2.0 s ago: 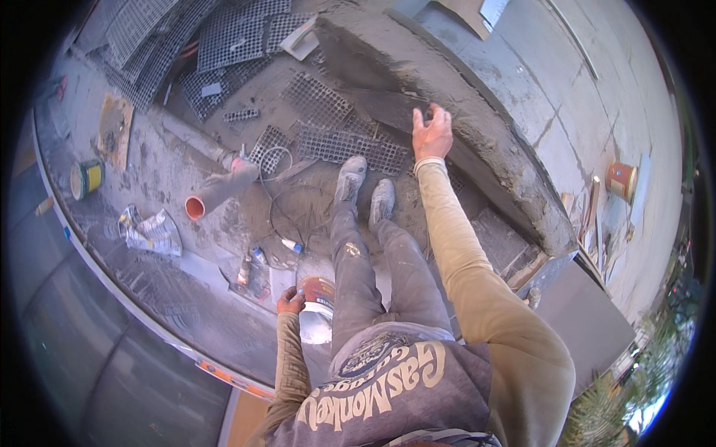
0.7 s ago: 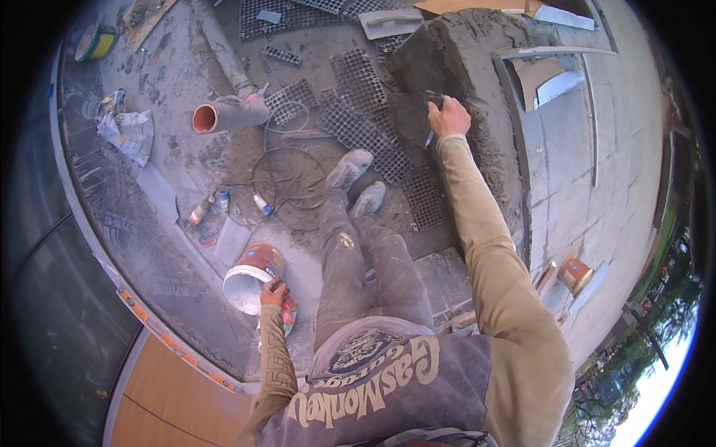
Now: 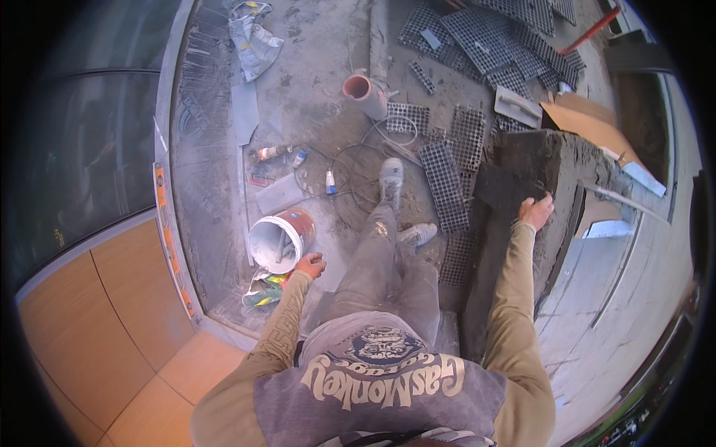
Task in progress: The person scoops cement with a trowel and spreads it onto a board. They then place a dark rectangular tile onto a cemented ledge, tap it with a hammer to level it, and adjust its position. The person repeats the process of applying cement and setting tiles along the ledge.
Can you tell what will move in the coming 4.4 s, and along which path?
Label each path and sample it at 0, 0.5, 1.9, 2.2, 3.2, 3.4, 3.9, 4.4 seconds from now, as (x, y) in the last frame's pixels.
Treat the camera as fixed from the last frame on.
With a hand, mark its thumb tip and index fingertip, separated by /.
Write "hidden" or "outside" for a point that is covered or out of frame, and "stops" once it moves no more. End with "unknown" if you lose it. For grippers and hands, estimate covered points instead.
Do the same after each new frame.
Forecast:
pointed trowel with yellow-black handle: hidden outside outside outside outside outside outside (224, 34)
left hand: (324, 263)/(321, 256) (289, 249)/(289, 242) outside outside outside outside outside outside
right hand: (534, 199)/(547, 192) (453, 185)/(463, 185) outside outside outside outside outside (213, 61)/(223, 72)

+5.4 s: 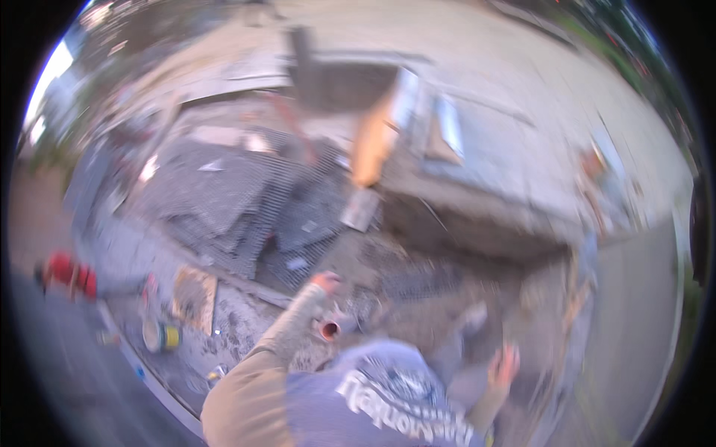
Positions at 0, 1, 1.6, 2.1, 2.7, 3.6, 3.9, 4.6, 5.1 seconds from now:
pointed trowel with yellow-black handle: (511, 332) (574, 199) (557, 208) (539, 210) (566, 204) (556, 210) (551, 214) (566, 225) (547, 227)
left hand: (329, 281)/(331, 277) (404, 333)/(399, 331) (396, 287)/(394, 285) (403, 280)/(399, 279) (405, 274)/(401, 274) (405, 265)/(402, 264) (401, 263)/(397, 262) (393, 258)/(389, 257) (386, 271)/(383, 270)
right hand: (508, 337)/(505, 340) (563, 229)/(566, 226) (549, 235)/(549, 243) (523, 231)/(518, 239) (554, 230)/(556, 236) (543, 232)/(539, 242) (539, 237)/(535, 247) (546, 241)/(541, 242) (526, 240)/(520, 242)

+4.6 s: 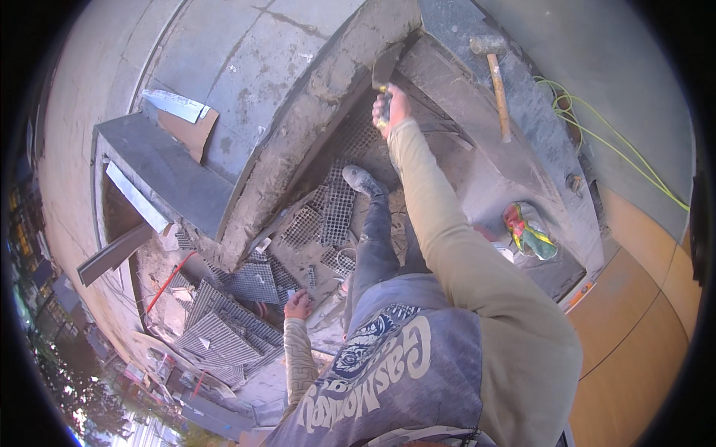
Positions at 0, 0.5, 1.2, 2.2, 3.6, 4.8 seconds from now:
pointed trowel with yellow-black handle: (385, 69) (365, 100) (326, 164) (336, 142) (419, 89) (399, 15)
left hand: (307, 295)/(305, 290) (316, 301)/(315, 295) (320, 314)/(318, 309) (361, 299)/(359, 295) (368, 290)/(365, 284) (295, 253)/(295, 248)
right hand: (387, 86)/(382, 99) (364, 117)/(360, 132) (330, 176)/(324, 191) (357, 158)/(371, 154) (426, 131)/(430, 127) (364, 22)/(377, 17)

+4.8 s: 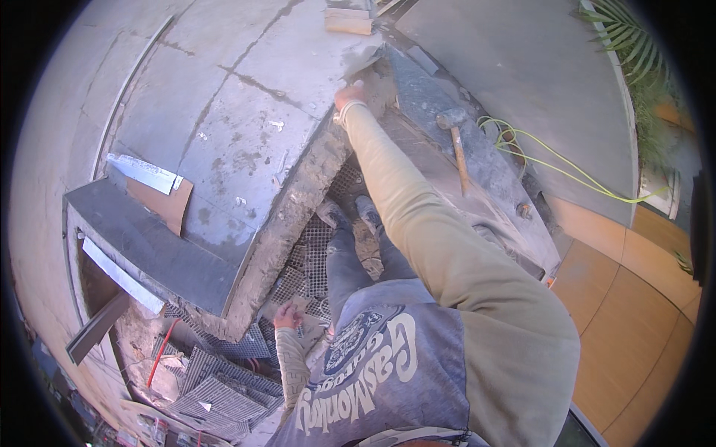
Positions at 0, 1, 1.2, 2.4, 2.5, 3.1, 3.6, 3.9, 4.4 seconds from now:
pointed trowel with yellow-black handle: (375, 85) (366, 98) (369, 92) (349, 152) (360, 130) (387, 93) (393, 94) (382, 106) (370, 132)
left hand: (294, 306)/(292, 300) (287, 302)/(285, 296) (284, 298)/(283, 292) (287, 299)/(285, 293) (290, 299)/(288, 293) (321, 306)/(317, 302) (337, 306)/(334, 301) (341, 310)/(338, 305) (347, 308)/(343, 303)
right hand: (345, 93)/(355, 86) (346, 120)/(354, 109) (350, 117)/(359, 105) (342, 170)/(355, 161) (354, 153)/(365, 148) (401, 115)/(407, 108) (407, 120)/(407, 124) (390, 129)/(393, 132) (377, 155)/(379, 157)

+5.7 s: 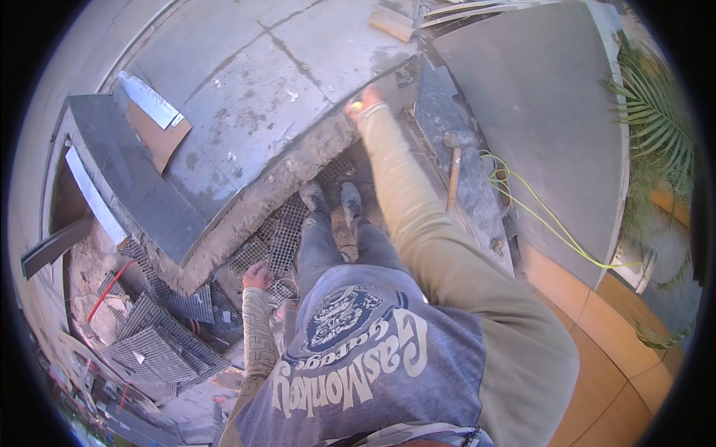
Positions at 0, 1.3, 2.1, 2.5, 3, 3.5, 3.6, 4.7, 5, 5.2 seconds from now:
pointed trowel with yellow-black handle: (383, 89) (307, 184) (352, 157) (347, 166) (272, 314) (253, 365) (254, 378) (237, 378) (241, 385) (242, 389)
left hand: (266, 265)/(266, 260) (349, 324)/(346, 319) (348, 324)/(343, 319) (367, 335)/(363, 332) (406, 329)/(406, 327) (360, 385)/(358, 383) (359, 394)/(357, 391) (261, 377)/(260, 372) (261, 385)/(261, 381) (261, 384)/(261, 381)
right hand: (371, 89)/(367, 91) (318, 202)/(324, 207) (368, 172)/(376, 163) (364, 196)/(367, 191) (296, 312)/(300, 308) (263, 366)/(262, 353) (261, 379)/(260, 368) (241, 379)/(241, 373) (242, 383)/(244, 382) (243, 388)/(245, 386)

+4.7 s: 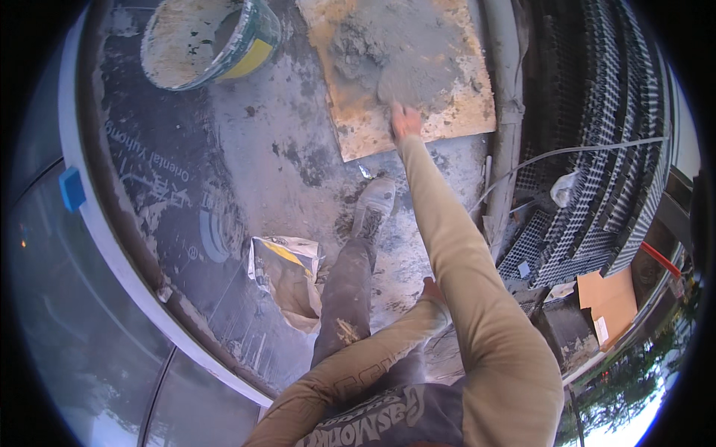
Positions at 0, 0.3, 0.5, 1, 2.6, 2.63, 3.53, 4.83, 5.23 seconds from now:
pointed trowel with yellow-black handle: (396, 85) (366, 72) (373, 86) (434, 142) outside outside (516, 420) (517, 413) (517, 412)
left hand: (453, 298)/(451, 287) (441, 291)/(438, 285) (437, 286)/(435, 279) (390, 258)/(399, 243) (468, 397)/(467, 392) (473, 397)/(472, 392) (465, 422)/(466, 416) (500, 407)/(500, 401) (502, 405)/(503, 400)
right hand: (393, 101)/(400, 109) (378, 87)/(373, 98) (390, 107)/(382, 117) (444, 207)/(439, 182) outside outside (506, 427)/(508, 423) (511, 417)/(510, 415) (511, 416)/(510, 414)

